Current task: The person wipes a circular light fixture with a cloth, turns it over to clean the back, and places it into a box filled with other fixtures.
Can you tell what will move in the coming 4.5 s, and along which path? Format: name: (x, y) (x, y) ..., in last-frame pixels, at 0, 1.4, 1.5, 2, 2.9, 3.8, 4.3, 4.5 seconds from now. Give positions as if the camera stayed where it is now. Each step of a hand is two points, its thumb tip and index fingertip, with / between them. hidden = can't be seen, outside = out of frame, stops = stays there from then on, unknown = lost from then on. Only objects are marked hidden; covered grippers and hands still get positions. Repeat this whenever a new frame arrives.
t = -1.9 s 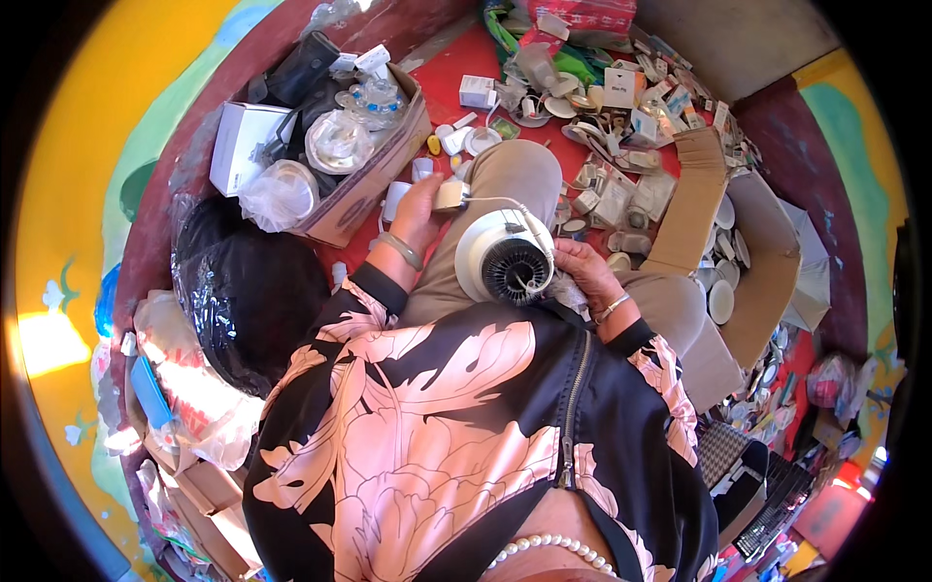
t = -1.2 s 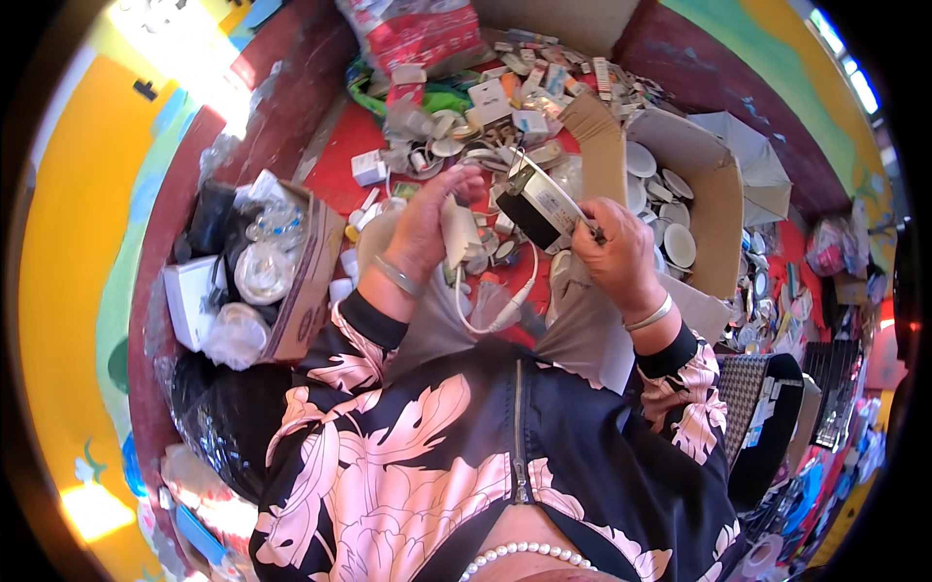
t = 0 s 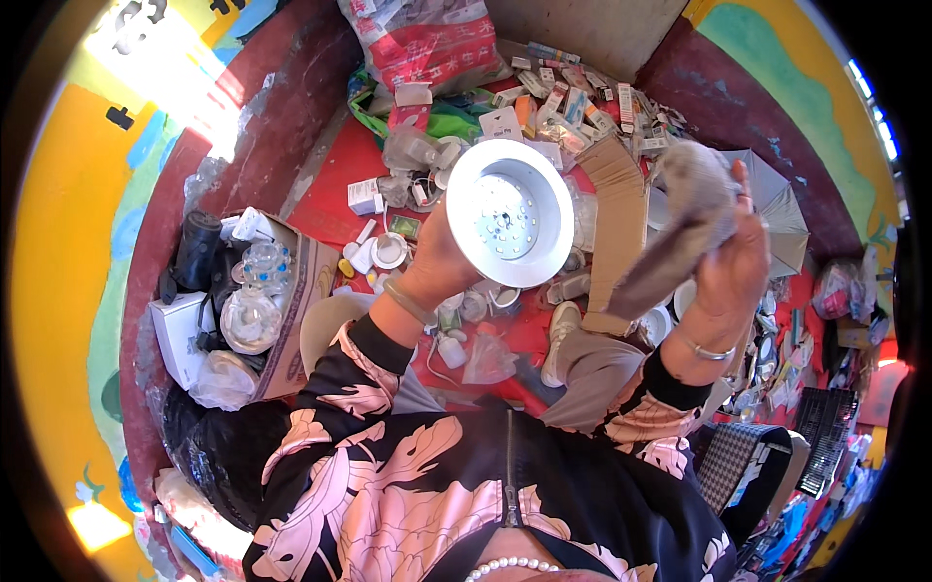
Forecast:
white round LED downlight with white driver: (508, 212) (524, 257) (525, 251) (520, 229) (517, 223) (526, 245) (509, 227) (502, 227)
gray-beige cleaning cloth: (681, 218) (547, 216) (557, 234) (548, 292) (601, 279) (571, 222) (619, 248) (613, 224)
left hand: (520, 253)/(495, 186) (502, 300)/(509, 234) (504, 297)/(506, 221) (521, 279)/(498, 198) (511, 275)/(492, 194) (514, 295)/(505, 214) (500, 275)/(491, 202) (492, 265)/(491, 204)
right hand: (740, 199)/(731, 159) (575, 244)/(554, 228) (584, 253)/(564, 239) (556, 266)/(538, 254) (617, 250)/(601, 238) (572, 261)/(558, 254) (661, 216)/(649, 195) (644, 213)/(635, 178)

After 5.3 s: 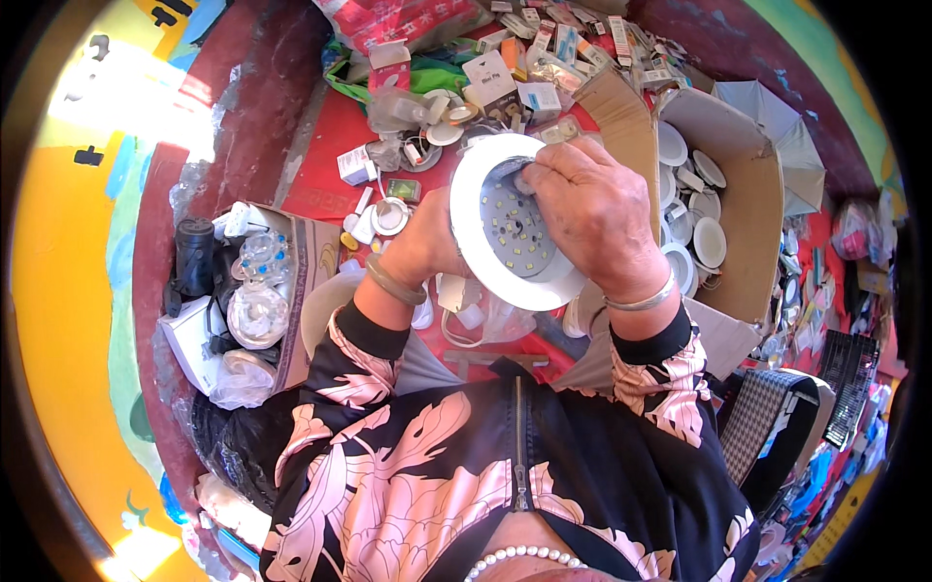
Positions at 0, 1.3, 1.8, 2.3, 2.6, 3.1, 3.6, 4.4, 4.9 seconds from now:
white round LED downlight with white driver: (517, 223) (510, 241) (520, 211) (499, 184) (512, 195) (502, 182) (507, 185) (479, 142) (524, 162)
gray-beige cleaning cloth: (521, 178) (503, 195) (561, 194) (584, 185) (524, 192) (639, 170) (547, 249) (666, 188) (676, 147)
left hand: (505, 266)/(505, 189) (497, 267)/(509, 178) (503, 263)/(503, 171) (507, 248)/(472, 143) (518, 246)/(486, 150) (509, 236)/(468, 141) (502, 218)/(479, 151) (502, 194)/(436, 121) (486, 202)/(513, 147)
right hand: (545, 192)/(541, 183) (530, 223)/(504, 196) (572, 229)/(567, 222) (596, 158)/(573, 139) (522, 199)/(503, 187) (661, 172)/(640, 151) (555, 220)/(544, 216) (730, 138)/(715, 120) (739, 137)/(721, 111)

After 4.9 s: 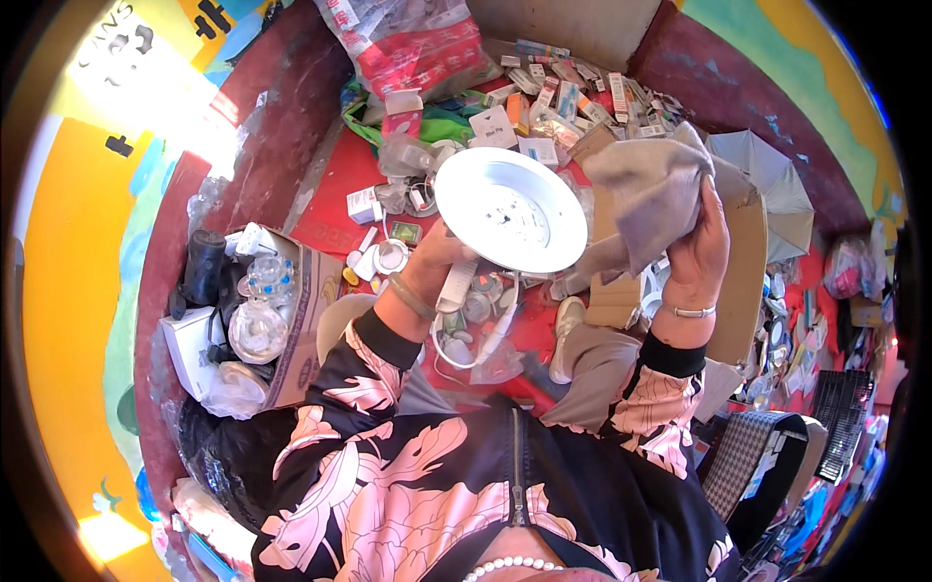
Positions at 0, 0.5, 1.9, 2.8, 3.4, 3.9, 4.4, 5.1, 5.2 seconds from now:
white round LED downlight with white driver: (510, 210) (513, 236) (518, 216) (473, 185) (451, 172) (453, 173) (515, 183) (803, 204) (816, 211)
gray-beige cleaning cloth: (648, 196) (545, 182) (532, 272) (595, 268) (532, 313) (547, 302) (538, 302) (754, 296) (762, 299)
left hand: (474, 242)/(502, 197) (467, 228)/(499, 205) (506, 246)/(522, 217) (430, 210)/(458, 182) (411, 197)/(432, 167) (398, 183)/(456, 173) (448, 195)/(439, 153) (598, 218)/(605, 193) (600, 221)/(610, 205)
right hand: (705, 182)/(690, 160) (560, 203)/(545, 171) (532, 232)/(541, 217) (653, 208)/(637, 197) (545, 306)/(525, 307) (563, 195)/(533, 223) (539, 222)/(521, 221) (801, 236)/(789, 231) (812, 237)/(804, 231)

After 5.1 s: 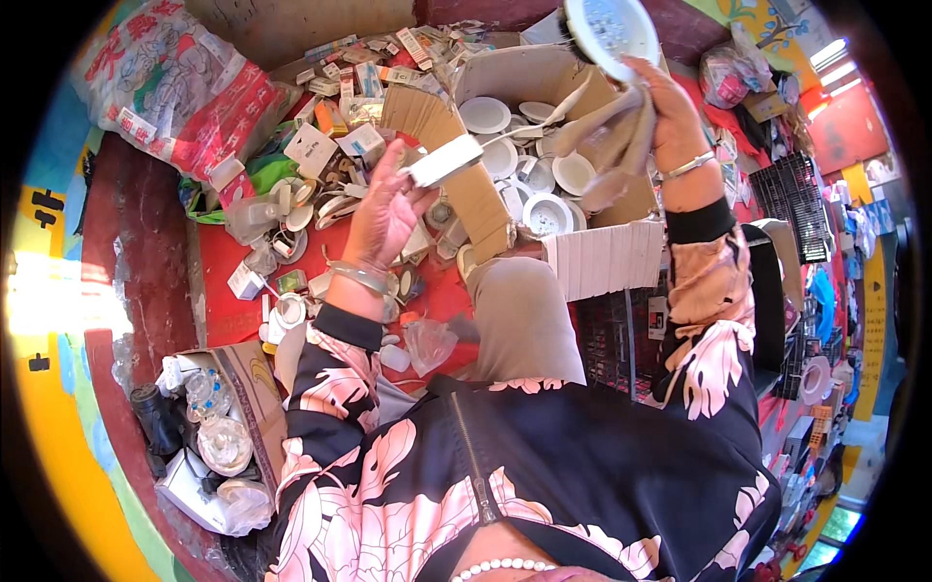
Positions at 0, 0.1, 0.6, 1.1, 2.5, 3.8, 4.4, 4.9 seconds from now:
white round LED downlight with white driver: (610, 29) (633, 29) (593, 100) (566, 139) (573, 147) (564, 141) stops
gray-beige cleaning cloth: (612, 143) (626, 141) (583, 171) (544, 188) (548, 198) (510, 132) (375, 265) (418, 206)
left hand: (401, 172)/(404, 145) (408, 173)/(418, 151) (357, 183)/(378, 178) (341, 211)/(359, 207) (351, 228)/(365, 226) (394, 235)/(397, 227) (370, 283)/(367, 254) (305, 244)/(304, 245)
right hand: (625, 59)/(612, 63) (643, 55)/(634, 55) (599, 117)/(596, 117) (566, 148)/(562, 153) (572, 153)/(568, 163) (519, 121)/(499, 108) (381, 252)/(368, 239) (425, 181)/(414, 172)

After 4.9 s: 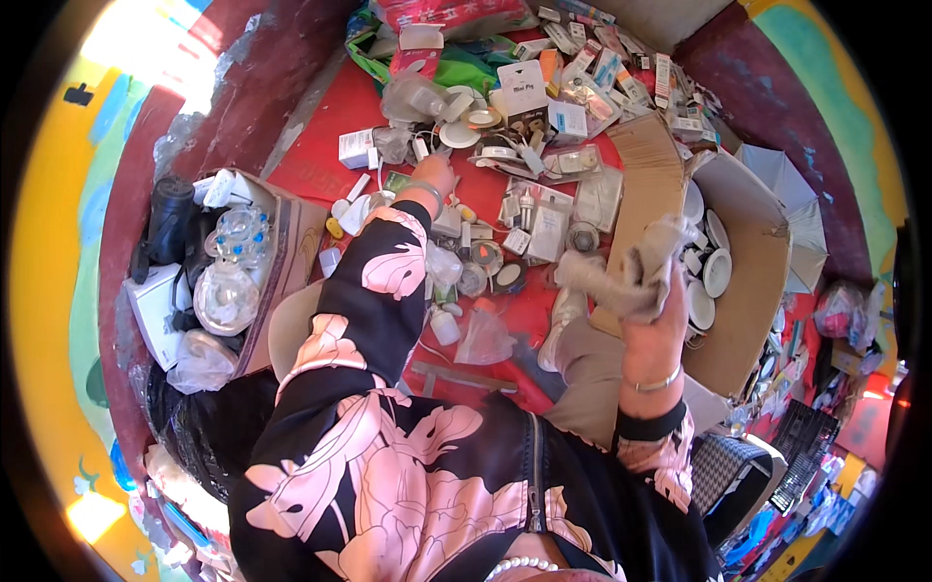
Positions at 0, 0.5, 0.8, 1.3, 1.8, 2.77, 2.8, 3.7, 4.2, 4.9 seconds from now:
gray-beige cleaning cloth: (629, 274) (618, 296) (608, 301) (612, 304) (596, 308) (577, 272) (579, 277) (690, 362) (636, 320) (641, 251)
white round LED downlight with dark driver: (497, 154) (497, 154) (497, 154) (498, 162) (483, 166) (523, 192) (532, 201) (705, 195) (630, 177) (550, 173)
small gold-ringed downlight: (481, 118) (481, 118) (483, 122) (477, 142) stops
left hand: (450, 167)/(446, 165) (467, 166)/(466, 165) (482, 143)/(478, 144) (474, 171)/(466, 161) (469, 161)/(462, 156) (485, 207)/(499, 201) (492, 209)/(501, 209) (593, 247)/(590, 194) (510, 152)/(537, 151) (521, 206)/(539, 166)
right hand: (656, 261)/(651, 242) (651, 272)/(626, 260) (632, 275)/(613, 266) (627, 283)/(610, 275) (623, 281)/(604, 273) (589, 228)/(584, 197) (585, 231)/(582, 201) (762, 284)/(732, 266) (686, 237)/(673, 206) (681, 223)/(674, 188)

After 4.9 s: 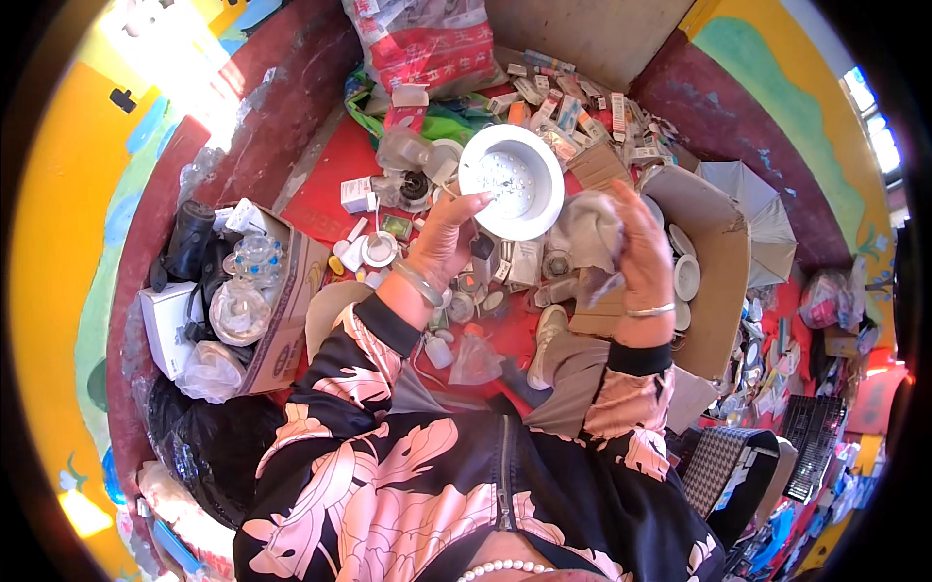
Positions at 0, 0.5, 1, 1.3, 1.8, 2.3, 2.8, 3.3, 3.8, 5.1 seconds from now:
gray-beige cleaning cloth: (590, 236) (551, 230) (529, 218) (512, 254) (519, 249) (543, 247) (551, 244) (570, 199) (533, 221) (492, 266)
white round LED downlight with dark driver: (510, 182) (519, 222) (528, 246) (533, 213) (543, 216) (533, 237) (532, 232) (526, 221) (486, 183) (541, 219)
left hand: (489, 198)/(501, 177) (498, 220)/(515, 195) (514, 227)/(528, 206) (498, 226)/(515, 194) (517, 222)/(526, 197) (513, 226)/(525, 201) (502, 218)/(518, 202) (483, 205)/(508, 194) (439, 173)/(470, 161) (516, 228)/(521, 202)
right hand: (615, 205)/(609, 185) (563, 202)/(572, 178) (540, 215)/(538, 197) (528, 244)/(512, 229) (538, 217)/(532, 198) (544, 209)/(541, 194) (580, 201)/(574, 187) (593, 189)/(591, 166) (552, 206)/(545, 179) (504, 234)/(501, 208)

